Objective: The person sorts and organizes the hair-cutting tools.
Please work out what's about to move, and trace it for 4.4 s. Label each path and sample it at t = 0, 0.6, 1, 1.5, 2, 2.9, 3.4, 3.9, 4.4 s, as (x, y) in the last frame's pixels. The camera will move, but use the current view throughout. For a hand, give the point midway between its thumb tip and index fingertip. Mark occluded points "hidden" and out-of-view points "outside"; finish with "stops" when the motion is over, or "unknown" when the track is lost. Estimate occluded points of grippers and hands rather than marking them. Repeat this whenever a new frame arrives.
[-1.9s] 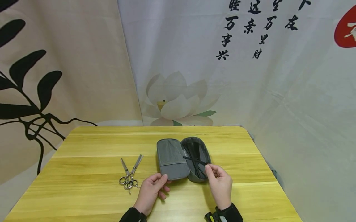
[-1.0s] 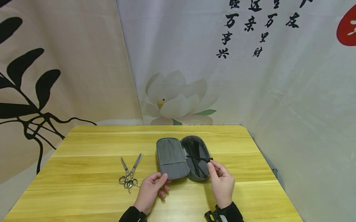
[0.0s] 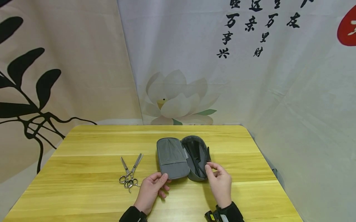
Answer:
black hair clip: (209, 155) (205, 157) (202, 160) hidden hidden hidden hidden hidden hidden
left hand: (166, 175) (166, 176) (166, 176) (166, 175) (166, 176) (165, 175) (163, 174) (161, 172) (148, 162)
right hand: (204, 164) (201, 167) (200, 168) (199, 167) (199, 168) (197, 170) (196, 172) (198, 174) (198, 174)

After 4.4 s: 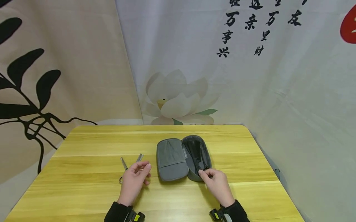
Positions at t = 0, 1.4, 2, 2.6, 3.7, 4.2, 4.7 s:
silver thinning shears: (139, 158) (133, 168) (129, 170) (131, 171) (130, 159) (154, 171) (170, 181)
left hand: (147, 163) (131, 174) (130, 175) (131, 176) (134, 161) (158, 173) (173, 184)
right hand: (198, 175) (198, 175) (198, 174) (198, 173) (200, 172) (195, 176) (186, 183)

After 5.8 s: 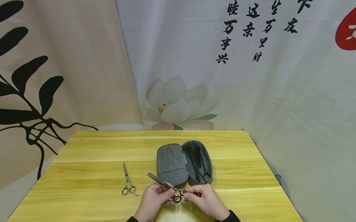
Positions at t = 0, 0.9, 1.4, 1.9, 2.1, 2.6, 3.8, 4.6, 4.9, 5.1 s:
silver thinning shears: (168, 187) (173, 187) (175, 186) (180, 181) (180, 181) (180, 181) (181, 179) (183, 177) (186, 177) (191, 175)
left hand: (173, 189) (173, 189) (170, 186) (161, 180) (156, 176) (157, 177) (164, 183) stops
right hand: (182, 195) (187, 187) (189, 186) (192, 183) (192, 182) (192, 182) (193, 181) (193, 181) (197, 180) (203, 177)

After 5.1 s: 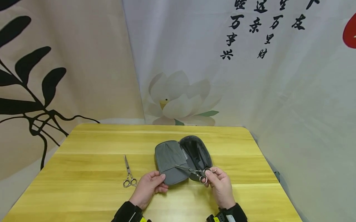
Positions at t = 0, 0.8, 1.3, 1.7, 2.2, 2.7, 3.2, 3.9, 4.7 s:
silver thinning shears: (192, 171) (200, 171) (197, 170) (199, 169) (190, 172) (181, 174) (181, 175) (182, 170) (182, 169)
right hand: (204, 173) (213, 171) (209, 170) (210, 171) (201, 178) (190, 190) (188, 197) (187, 187) (188, 187)

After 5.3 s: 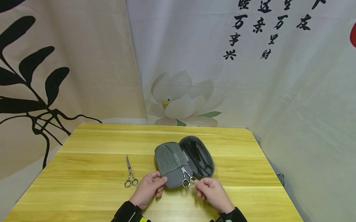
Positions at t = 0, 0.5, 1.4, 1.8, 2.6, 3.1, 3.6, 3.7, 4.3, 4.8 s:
silver thinning shears: (184, 170) (184, 170) (184, 170) (184, 169) (182, 165) (182, 164) (182, 164) (182, 164) (182, 164) (179, 163)
left hand: (164, 179) (162, 177) (175, 167) (175, 168) (165, 165) (165, 173) (171, 179) stops
right hand: (193, 186) (193, 186) (192, 186) (191, 184) (190, 181) (190, 180) (187, 183) (187, 184) (185, 185) (185, 181)

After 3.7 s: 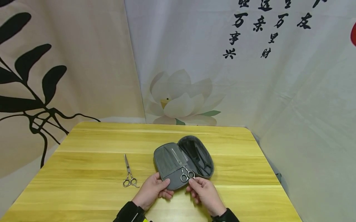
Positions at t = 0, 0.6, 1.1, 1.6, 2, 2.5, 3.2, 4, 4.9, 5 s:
left hand: (170, 178) (169, 179) (169, 179) (169, 179) (169, 179) (169, 179) (169, 180) (153, 172) (133, 175) (132, 175)

